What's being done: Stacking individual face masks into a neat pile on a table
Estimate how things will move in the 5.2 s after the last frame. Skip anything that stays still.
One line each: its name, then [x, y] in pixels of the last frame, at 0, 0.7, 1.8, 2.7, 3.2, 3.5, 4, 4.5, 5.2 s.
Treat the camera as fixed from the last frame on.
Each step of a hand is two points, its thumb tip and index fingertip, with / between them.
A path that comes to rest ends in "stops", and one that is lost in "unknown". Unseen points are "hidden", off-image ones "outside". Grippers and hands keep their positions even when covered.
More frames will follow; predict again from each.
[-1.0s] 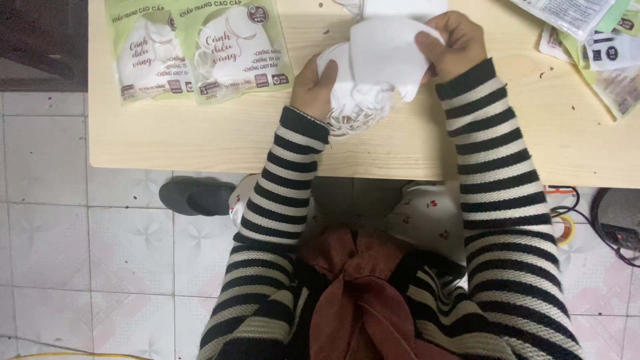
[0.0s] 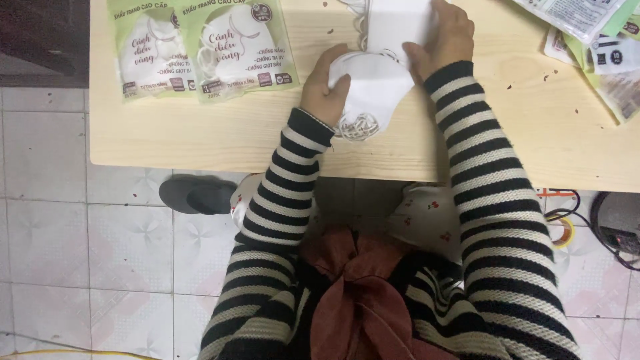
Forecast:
stack of white face masks: [367, 92] [364, 92] [356, 88] [363, 89] [361, 93] [360, 93] [353, 94] [358, 89] [360, 88]
white face mask: [399, 23] [415, 22] [398, 56] [368, 81] [366, 86] [364, 86] hidden hidden hidden
white face mask: hidden hidden hidden [401, 17] [398, 19] [401, 19] [393, 39] [362, 77] [365, 81]
left hand: [344, 78]/[345, 47] [338, 78]/[351, 67] [332, 62]/[339, 50] [334, 58]/[343, 49] [332, 62]/[344, 54] [334, 62]/[345, 54] [324, 59]/[336, 50] [328, 58]/[333, 47] [333, 64]/[341, 48]
right hand: [407, 45]/[435, 1] outside/[469, 1] [428, 34]/[438, 34] [391, 50]/[400, 52] [416, 26]/[446, 1] [435, 10]/[448, 9] [424, 27]/[430, 29] [387, 59]/[390, 59] [423, 18]/[441, 14]

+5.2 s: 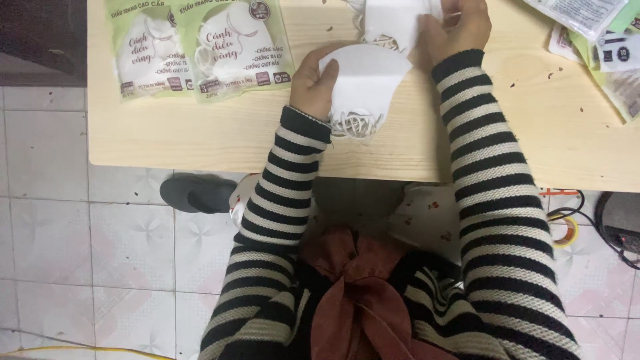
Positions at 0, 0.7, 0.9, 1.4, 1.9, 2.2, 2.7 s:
white face mask: [398, 17] [400, 28] [401, 31] [367, 67] [383, 58] [373, 62] [367, 72]
left hand: [334, 62]/[341, 46] [326, 62]/[339, 46] [325, 60]/[334, 44] [320, 52]/[333, 43] [316, 53]/[328, 44] [320, 54]/[332, 43] [334, 68]/[338, 41]

